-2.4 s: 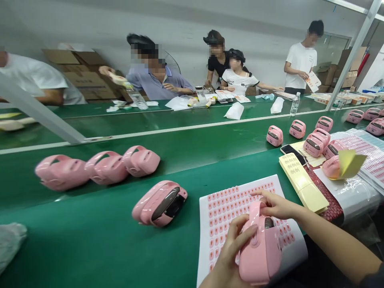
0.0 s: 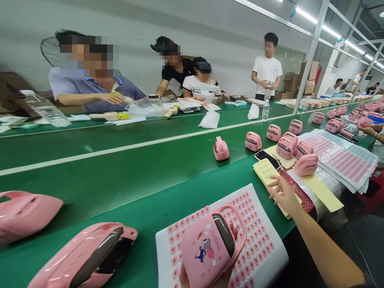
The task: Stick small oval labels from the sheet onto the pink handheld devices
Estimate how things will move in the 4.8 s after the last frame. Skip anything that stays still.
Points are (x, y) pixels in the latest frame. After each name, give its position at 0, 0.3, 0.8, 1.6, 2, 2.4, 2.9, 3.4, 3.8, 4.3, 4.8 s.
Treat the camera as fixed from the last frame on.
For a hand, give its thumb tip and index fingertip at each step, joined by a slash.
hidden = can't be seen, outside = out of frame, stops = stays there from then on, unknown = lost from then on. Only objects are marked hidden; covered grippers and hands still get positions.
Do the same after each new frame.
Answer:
pink handheld device with handle: (210, 246) (204, 246) (206, 243) (216, 231) (215, 230) (213, 230) (194, 235) (195, 234) (206, 238) (208, 239) (209, 239)
left hand: (177, 260)/(199, 231) (165, 261)/(187, 233) (168, 249)/(188, 229) (202, 231)/(194, 216) (201, 231)/(194, 216) (199, 231)/(193, 217) (165, 245)/(178, 222) (169, 244)/(183, 222) (190, 244)/(202, 222) (192, 244)/(203, 222) (193, 246)/(209, 223)
right hand: (267, 189)/(267, 181) (275, 168)/(276, 168) (271, 167)/(272, 167) (223, 224)/(229, 224) (222, 224)/(227, 224) (221, 223)/(223, 226) (257, 277)/(243, 270) (252, 255)/(252, 237) (217, 235)/(230, 208) (221, 233)/(227, 206) (222, 227)/(225, 204)

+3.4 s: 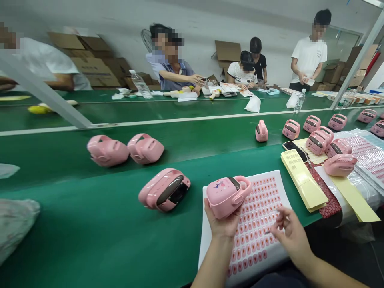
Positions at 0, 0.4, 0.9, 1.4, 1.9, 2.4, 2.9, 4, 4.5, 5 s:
pink handheld device with handle: (227, 196) (239, 201) (241, 201) (243, 203) (231, 207) (252, 214) (265, 225) (242, 214) (233, 130) (232, 124)
pink handheld device with handle: (146, 149) (146, 149) (146, 149) (146, 149) (146, 149) (146, 149) (146, 149) (146, 149) (146, 149) (154, 106)
left hand: (209, 196)/(220, 184) (225, 201)/(234, 188) (226, 202)/(235, 188) (226, 203)/(238, 191) (210, 209)/(218, 196) (251, 234)/(230, 198) (252, 245)/(249, 215) (229, 242)/(218, 204) (160, 147)/(150, 146) (177, 133)/(171, 138)
right hand: (272, 228)/(274, 213) (249, 200)/(260, 183) (251, 200)/(257, 180) (252, 196)/(257, 178) (269, 260)/(259, 250) (272, 211)/(274, 186) (262, 218)/(252, 187) (252, 194)/(248, 183) (243, 133)/(246, 123) (239, 139)/(244, 125)

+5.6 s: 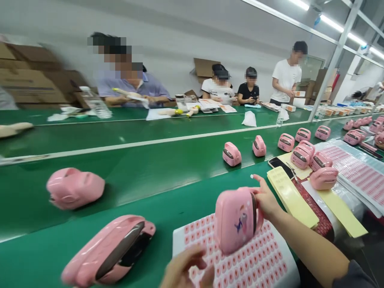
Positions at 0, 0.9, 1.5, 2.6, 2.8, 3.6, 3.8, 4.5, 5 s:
pink handheld device with handle: (238, 218) (221, 253) (220, 244) (231, 235) (230, 235) (228, 234) (224, 234) (222, 242) (221, 248)
left hand: (214, 251)/(201, 233) (193, 257)/(201, 235) (194, 242)/(201, 222) (219, 230)/(211, 217) (220, 231)/(210, 217) (218, 230)/(210, 219) (204, 228)/(210, 218) unknown
right hand: (250, 201)/(249, 176) (282, 179)/(282, 176) (283, 177)/(284, 176) (240, 228)/(246, 228) (237, 230)/(242, 230) (235, 227)/(237, 232) (257, 227)/(257, 216) unknown

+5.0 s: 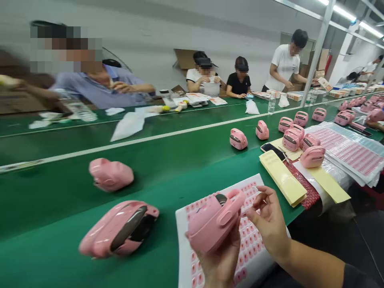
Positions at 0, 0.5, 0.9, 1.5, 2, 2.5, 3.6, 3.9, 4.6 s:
pink handheld device with handle: (215, 222) (224, 221) (224, 221) (211, 230) (225, 233) (240, 246) (240, 247) stops
left hand: (197, 224)/(210, 203) (199, 231)/(219, 209) (204, 233)/(221, 209) (188, 241)/(192, 221) (227, 248)/(199, 224) (238, 274)/(226, 231) (243, 272)/(225, 231) (244, 270)/(225, 230) (242, 277)/(230, 237)
right hand: (246, 210)/(257, 189) (237, 214)/(245, 195) (239, 216)/(238, 201) (254, 269)/(241, 260) (250, 237)/(250, 212) (240, 235)/(225, 212) (238, 237)/(225, 213) (237, 232)/(226, 214) (245, 223)/(227, 206)

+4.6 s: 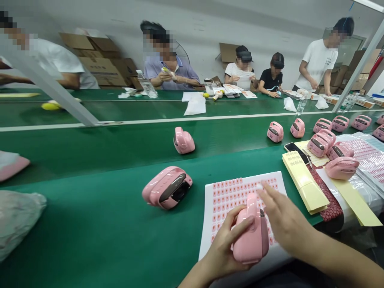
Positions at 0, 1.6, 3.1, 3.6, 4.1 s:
pink handheld device with handle: (251, 234) (250, 128) (263, 130) stops
pink handheld device with handle: (184, 142) (230, 127) hidden hidden (235, 204)
left hand: (254, 259)/(252, 220) (243, 154)/(242, 154) unknown
right hand: (267, 212)/(255, 191) (240, 140)/(250, 125) (299, 157)/(301, 156) stops

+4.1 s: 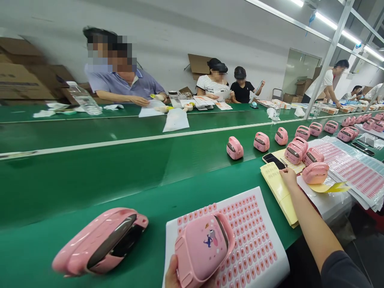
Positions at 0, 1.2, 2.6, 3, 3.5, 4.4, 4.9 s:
pink handheld device with handle: (204, 247) (210, 230) (203, 232) (197, 245) (197, 245) (206, 246) (205, 247)
left hand: (186, 253)/(183, 235) (200, 230)/(190, 219) (184, 231)/(186, 221) (166, 252)/(182, 230) (168, 256)/(186, 234) (180, 264)/(200, 230) (180, 262)/(200, 233)
right hand: (280, 167)/(281, 166) (218, 220)/(223, 225) (235, 211)/(231, 213) outside (238, 251)/(247, 231) (225, 234)/(234, 220) (229, 238)/(238, 207)

